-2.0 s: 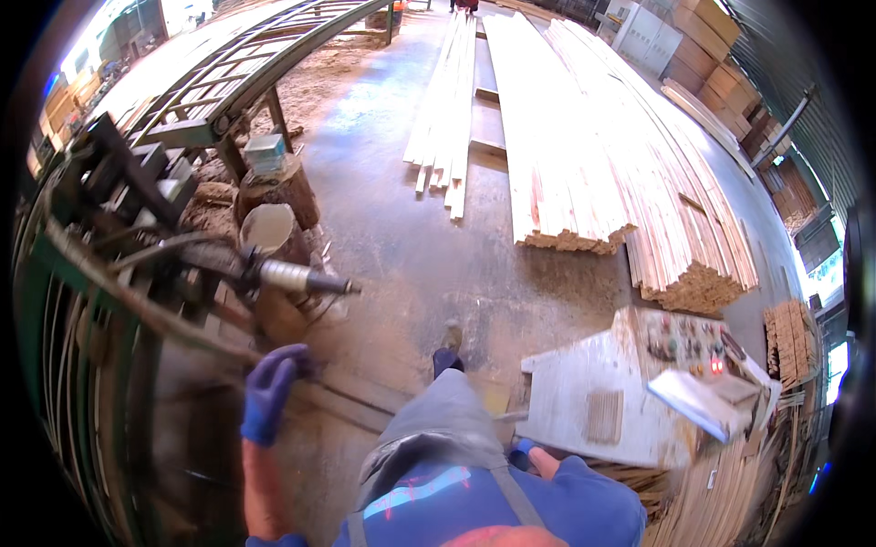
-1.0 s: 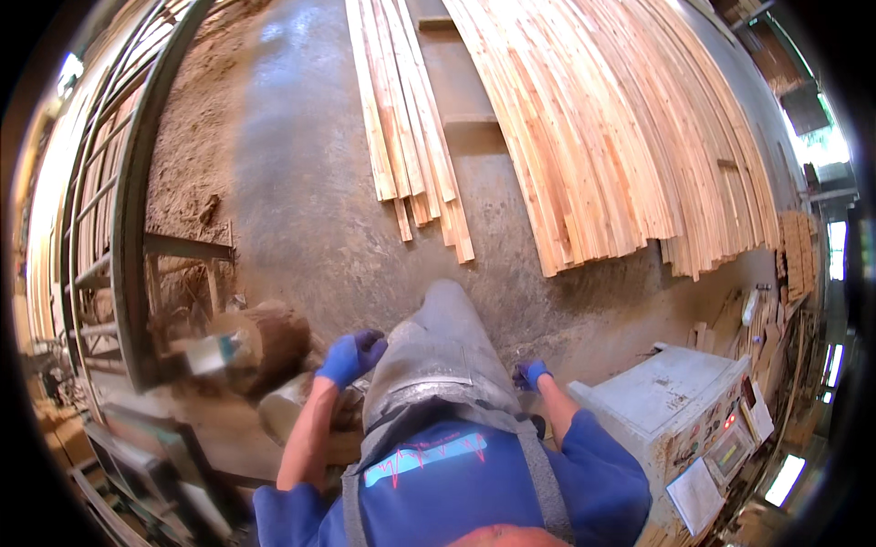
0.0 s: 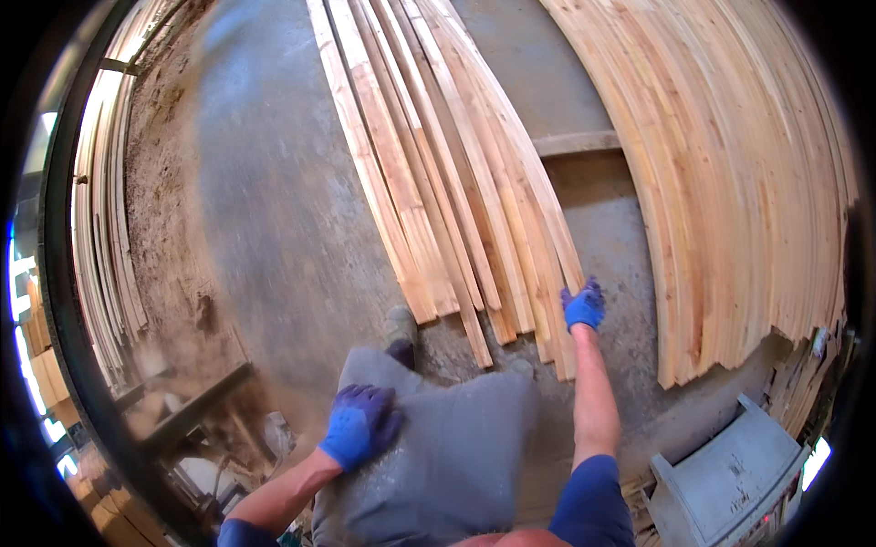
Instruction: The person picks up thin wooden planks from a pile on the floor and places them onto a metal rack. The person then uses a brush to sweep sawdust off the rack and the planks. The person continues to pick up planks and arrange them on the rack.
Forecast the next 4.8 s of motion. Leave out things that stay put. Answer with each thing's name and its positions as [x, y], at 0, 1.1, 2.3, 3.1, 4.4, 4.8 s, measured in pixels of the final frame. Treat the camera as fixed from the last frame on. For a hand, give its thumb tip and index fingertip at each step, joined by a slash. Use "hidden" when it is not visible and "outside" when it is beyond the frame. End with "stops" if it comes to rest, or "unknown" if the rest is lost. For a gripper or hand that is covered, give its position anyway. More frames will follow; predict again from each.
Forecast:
long pale wooden plank: [517, 137] [243, 286] [275, 263] [241, 253] [140, 176] hidden
narrow wooden plank: [431, 137] [431, 137] [436, 213] [231, 138] stops
left hand: [398, 417]/[393, 396] [325, 420]/[323, 400] [304, 416]/[304, 389] [305, 412]/[292, 393] [272, 460]/[277, 439] outside/[261, 533]
right hand: [564, 293]/[595, 280] [462, 377]/[466, 361] [480, 290]/[477, 294] [444, 335]/[447, 336] [492, 381]/[490, 384] [324, 406]/[332, 398]

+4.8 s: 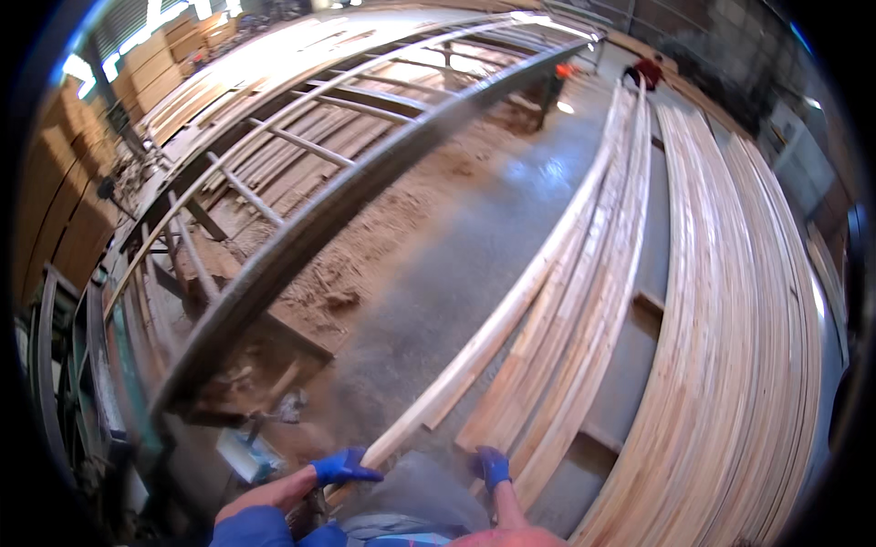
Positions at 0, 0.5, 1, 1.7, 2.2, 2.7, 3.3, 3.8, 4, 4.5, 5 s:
long pale wooden plank: [545, 260] [492, 323] [481, 380] [540, 364] [540, 364] [540, 364] [540, 364] [540, 364] [540, 364] hidden hidden
orange-tinted wooden plank: [530, 445] [530, 445] [530, 445] [530, 445] [530, 445] [540, 436] [545, 414] [556, 411] [574, 414] [584, 412] [562, 376]
knotty wooden plank: hidden hidden hidden [542, 477] [542, 477] [542, 477] [542, 477] [566, 434] [592, 437] [631, 424] [623, 394]
left hand: [383, 479]/[378, 468] [411, 448]/[391, 433] [463, 435]/[444, 425] [474, 485]/[470, 483] [480, 484]/[472, 487] [485, 489]/[479, 487] [500, 471]/[496, 475] [507, 477]/[503, 478] [521, 481]/[518, 487] [519, 498]/[523, 507] [496, 470]/[505, 486]
right hand: [480, 448]/[477, 448] [466, 454]/[464, 459] [491, 509]/[487, 512] [483, 502]/[500, 507] [481, 499]/[490, 502] [480, 502]/[487, 505] [486, 517]/[481, 520] [526, 509]/[522, 509] [552, 511]/[547, 512] [589, 518]/[579, 519] [570, 519]/[557, 522]

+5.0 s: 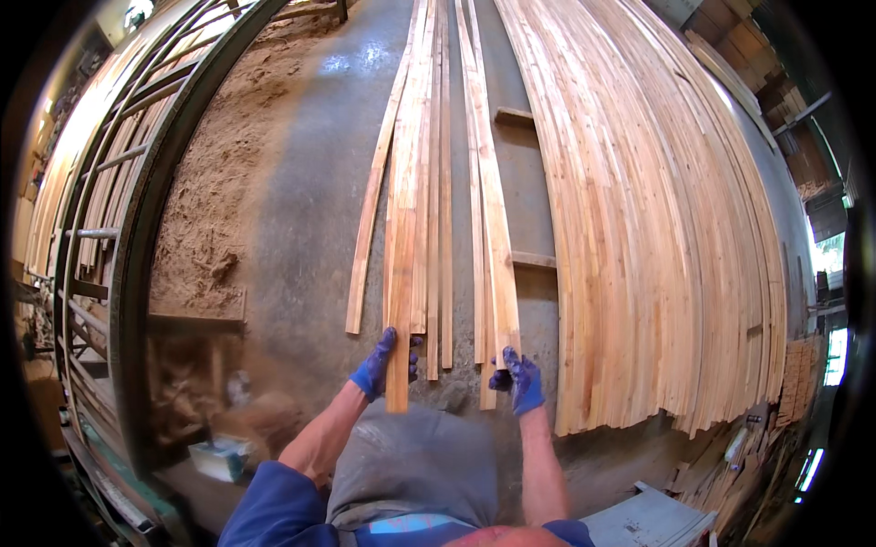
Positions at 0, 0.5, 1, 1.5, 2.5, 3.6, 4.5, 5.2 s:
orange-tinted wooden plank: [404, 198] [401, 172] [396, 157] [326, 131] [174, 93] [75, 184] [67, 188] [69, 150]
knotty wooden plank: [493, 191] [513, 163] [485, 162] [351, 163] [215, 94] hidden hidden [143, 142]
thin wooden plank: hidden hidden hidden hidden [221, 102] [121, 177] [118, 183] [126, 136]
left hand: [389, 329]/[419, 344] [393, 336]/[417, 342] [389, 334]/[405, 340] [306, 272]/[331, 288] [135, 354]/[152, 353] [115, 370]/[99, 355] [100, 368]/[95, 359] [118, 377]/[111, 369]
right hand: [508, 350]/[500, 359] [538, 345]/[528, 354] [499, 340]/[487, 350] [338, 361]/[334, 374] [213, 115]/[211, 129] [98, 263]/[99, 253] [105, 254]/[98, 246] [119, 253]/[119, 246]

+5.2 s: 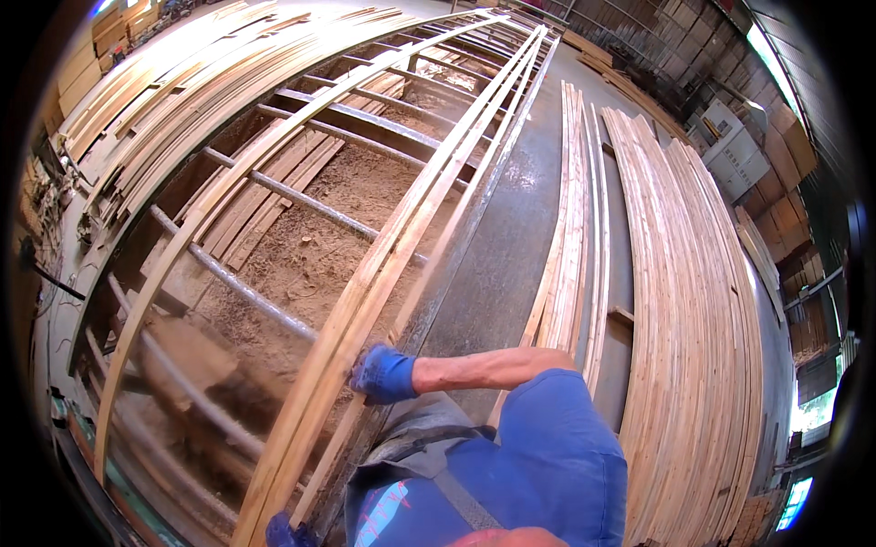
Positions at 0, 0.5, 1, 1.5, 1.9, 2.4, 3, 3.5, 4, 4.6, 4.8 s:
orange-tinted wooden plank: [400, 219] [400, 219] [400, 219] [400, 219] [400, 219] [400, 219] [400, 219] [271, 448] [414, 197] [395, 168] [379, 173]
knotty wooden plank: [435, 260] [420, 260] [418, 264] [416, 269] [438, 248] [445, 252] [384, 406] [470, 244] stops
thin wooden plank: [415, 232] [418, 232] [419, 241] [412, 233] [412, 233] [412, 233] [412, 233] [304, 413] [416, 214] stops
left hand: [305, 525]/[283, 511] [288, 529]/[281, 526] [292, 516]/[283, 512] [305, 533]/[283, 522] [297, 531]/[280, 524] [307, 531]/[294, 529] [342, 487]/[323, 476] [316, 461]/[285, 455] [291, 463]/[285, 463] [293, 461]/[280, 461] [277, 456]/[263, 449]
right hand: [371, 400]/[366, 387] [354, 406]/[351, 393] [346, 378]/[345, 370] [389, 339]/[387, 330] [398, 332]/[400, 319] [409, 330]/[410, 326] [386, 318]/[351, 291] [353, 331]/[332, 337] [358, 336]/[355, 333] [349, 308]/[343, 301] [320, 312]/[314, 305]

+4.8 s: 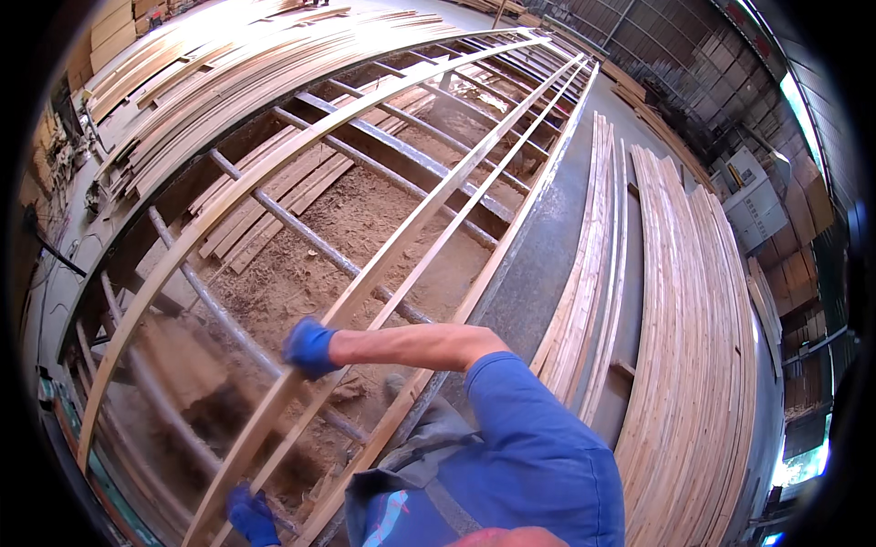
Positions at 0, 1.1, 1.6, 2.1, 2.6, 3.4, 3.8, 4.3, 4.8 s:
orange-tinted wooden plank: [386, 257] [408, 253] [456, 200] [498, 151] [500, 122] [334, 283] [241, 393] [256, 422] [236, 436]
thin wooden plank: [422, 267] [425, 259] [460, 207] [505, 153] [498, 130] [355, 284] [258, 417] [265, 447] outside
left hand: [260, 494]/[246, 486] [282, 469]/[250, 440] [309, 423]/[280, 396] [300, 393]/[286, 391] [282, 381]/[266, 378] [296, 348]/[277, 342] [355, 479]/[330, 482] [424, 534]/[420, 535] [427, 530]/[426, 529]
right hand: [312, 369]/[307, 360] [392, 322]/[366, 295] [402, 277]/[400, 267] [482, 165]/[477, 161] [471, 154]/[470, 154] [417, 205]/[393, 193] [280, 367]/[253, 351] [293, 384]/[272, 368] [277, 355]/[278, 348]

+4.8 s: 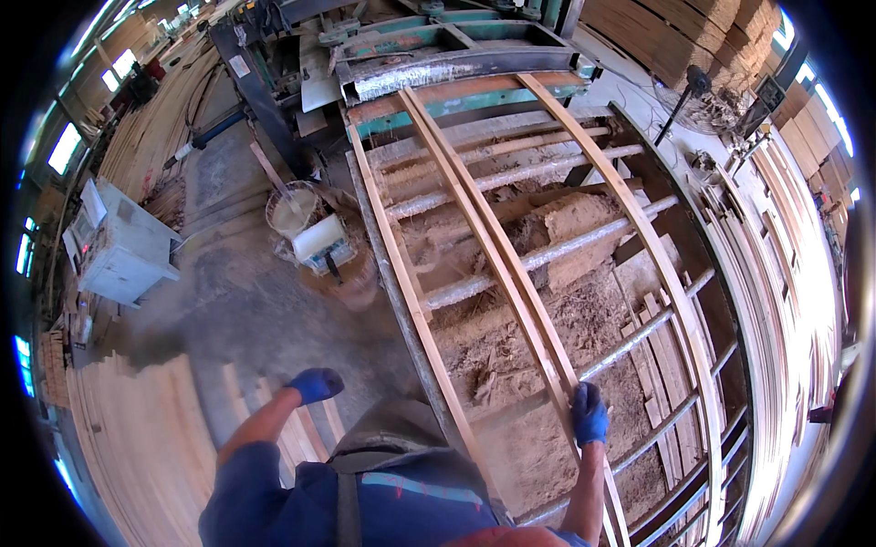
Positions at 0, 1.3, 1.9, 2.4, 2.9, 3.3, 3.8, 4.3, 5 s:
orange-tinted wooden plank: [537, 308] [518, 225] stops
white and teal box-shaped glue applicator: [323, 245] [327, 238] [472, 174] [456, 105] [449, 83] [475, 133] [429, 77] [561, 298] [630, 504]
left hand: [340, 388]/[338, 386] [262, 408]/[271, 414] [314, 363]/[321, 367] [303, 336]/[312, 342] [300, 339]/[307, 344] [306, 340]/[315, 345] [298, 343]/[308, 351] [322, 391]/[329, 395] [364, 517]/[367, 515]
right hand: [582, 388]/[583, 386] [326, 251]/[335, 253] [471, 210]/[480, 209] [452, 122]/[462, 131] [448, 100]/[456, 107] [476, 153]/[489, 160] [427, 91]/[436, 97] [564, 334]/[574, 327] [620, 530]/[625, 519]

